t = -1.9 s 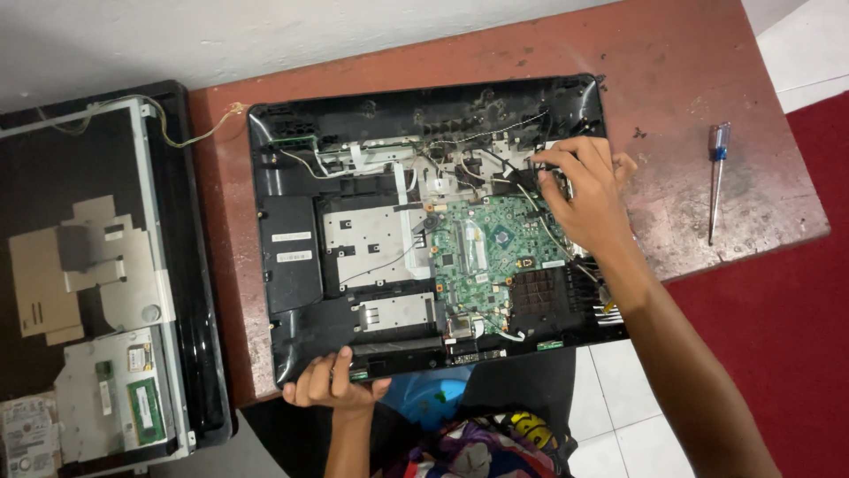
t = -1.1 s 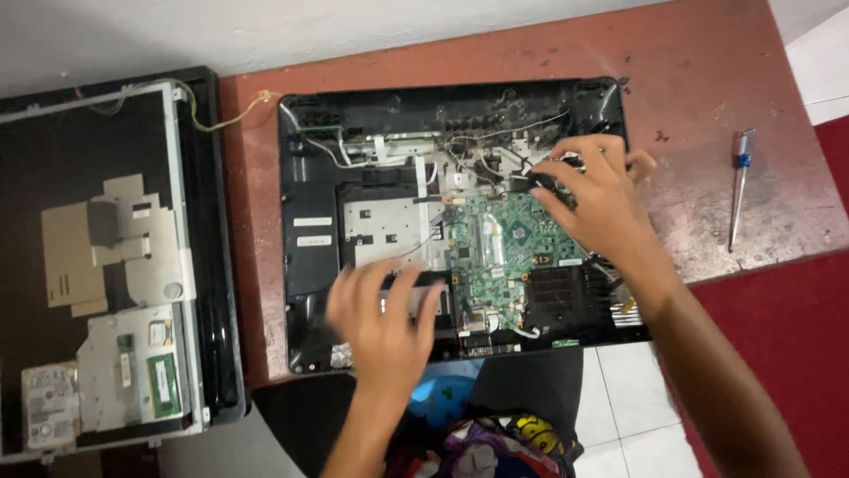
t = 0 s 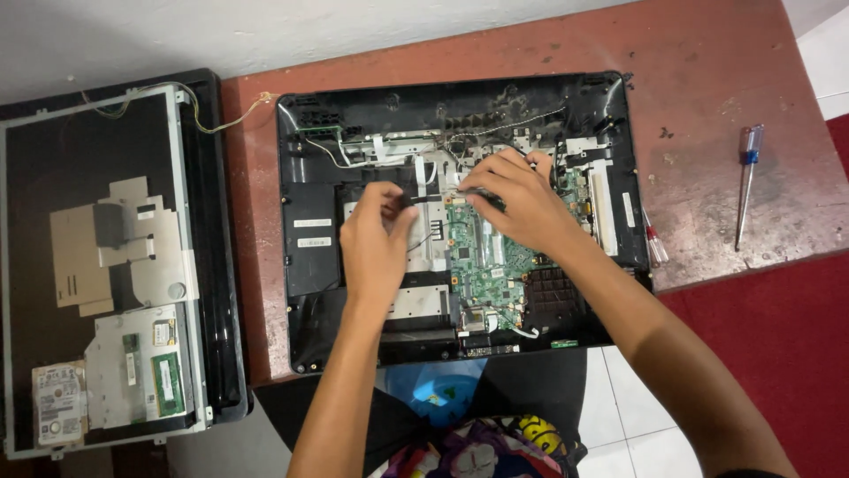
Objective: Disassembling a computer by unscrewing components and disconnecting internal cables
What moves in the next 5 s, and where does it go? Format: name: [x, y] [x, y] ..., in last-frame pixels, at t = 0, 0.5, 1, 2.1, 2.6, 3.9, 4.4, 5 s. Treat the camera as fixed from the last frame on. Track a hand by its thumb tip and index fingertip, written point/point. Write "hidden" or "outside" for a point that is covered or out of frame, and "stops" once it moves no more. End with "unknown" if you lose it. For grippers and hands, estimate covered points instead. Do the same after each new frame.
left hand: [415, 212]/[401, 197] [389, 212]/[393, 185] [408, 240]/[410, 218] [444, 194]/[439, 198] [446, 190]/[442, 199] [447, 196]/[445, 189] [447, 297]/[451, 285] [426, 300]/[438, 285]
right hand: [469, 196]/[466, 191] [468, 195]/[463, 191] [469, 195]/[464, 191] [469, 197]/[468, 194] [469, 194]/[467, 196] [487, 173]/[484, 171] [533, 291]/[527, 283] [511, 356]/[512, 347]

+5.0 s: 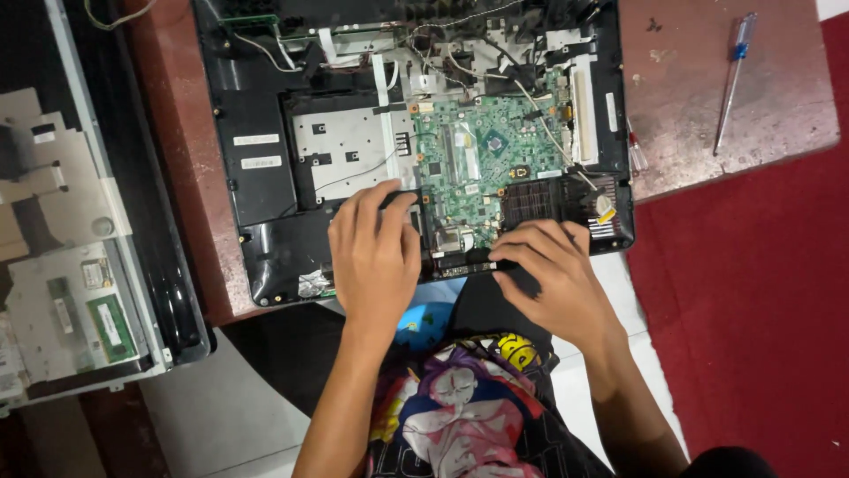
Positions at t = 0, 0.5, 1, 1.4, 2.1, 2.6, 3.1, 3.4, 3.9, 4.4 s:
left hand: [400, 218]/[412, 200] [399, 218]/[409, 195] [399, 222]/[410, 198] [401, 225]/[412, 199] [401, 226]/[412, 198] [402, 226]/[413, 197] [402, 228]/[413, 196] [402, 231]/[415, 197] [406, 230]/[421, 201] [419, 220]/[429, 196]
right hand: [493, 271]/[494, 262] [494, 266]/[493, 261] [491, 266]/[491, 264] [499, 261]/[499, 264] [520, 226]/[514, 220] [508, 225]/[507, 222] [506, 221]/[499, 219] [506, 218]/[503, 219] [505, 220]/[512, 222] [502, 223]/[509, 225]

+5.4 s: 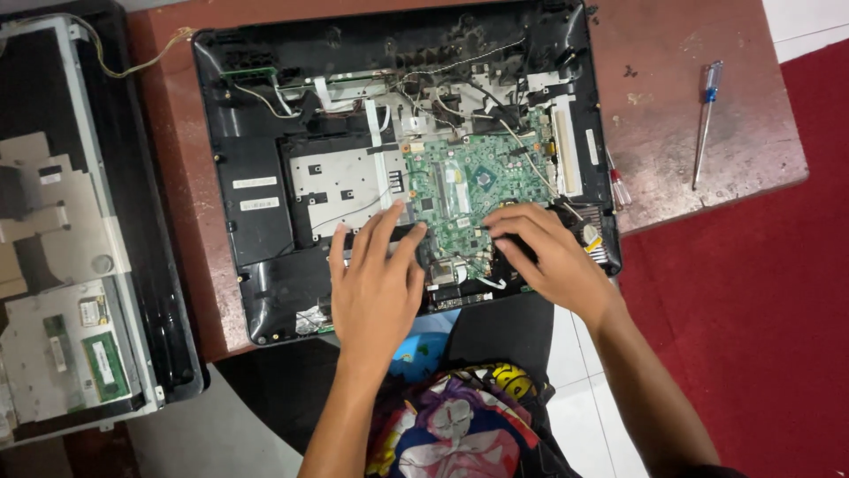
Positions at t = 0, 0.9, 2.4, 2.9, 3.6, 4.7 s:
right hand: [497, 242]/[488, 237] [478, 227]/[480, 229] [490, 254]/[485, 247] [488, 255]/[485, 241] [480, 258]/[477, 241] [383, 85]/[390, 75]

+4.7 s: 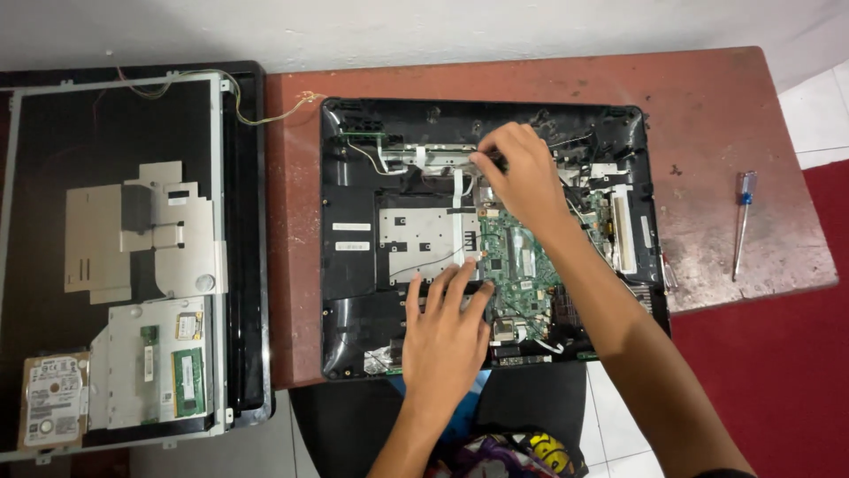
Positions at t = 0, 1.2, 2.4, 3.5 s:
left hand: [482, 319]/[488, 289] [459, 149]/[457, 137] [461, 143]/[453, 153] [396, 165]/[375, 127]
right hand: [473, 156]/[479, 149] [473, 145]/[474, 145] [481, 137]/[482, 145] [493, 203]/[466, 170]

